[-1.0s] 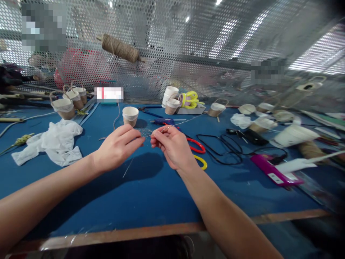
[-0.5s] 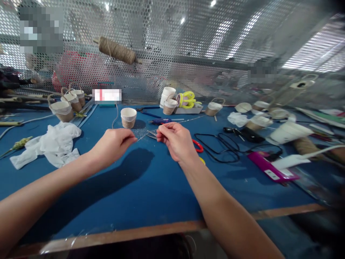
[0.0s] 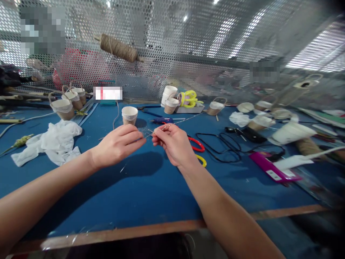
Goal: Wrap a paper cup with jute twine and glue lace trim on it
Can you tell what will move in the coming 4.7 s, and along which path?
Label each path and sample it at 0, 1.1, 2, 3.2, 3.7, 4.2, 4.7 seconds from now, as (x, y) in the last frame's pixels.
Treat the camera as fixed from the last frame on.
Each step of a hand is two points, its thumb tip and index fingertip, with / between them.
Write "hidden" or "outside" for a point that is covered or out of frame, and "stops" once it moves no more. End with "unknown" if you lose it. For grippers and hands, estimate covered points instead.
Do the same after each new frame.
left hand: (140, 143)/(146, 143) (137, 142)/(144, 142) (138, 144)/(146, 147) (136, 128)/(128, 123) (136, 138)/(139, 134) (138, 139)/(141, 139) (142, 140)/(144, 139)
right hand: (153, 128)/(158, 131) (154, 128)/(159, 130) (162, 124)/(167, 127) (158, 121)/(161, 126) (159, 120)/(163, 126) (149, 131)/(152, 134) (152, 126)/(156, 131)

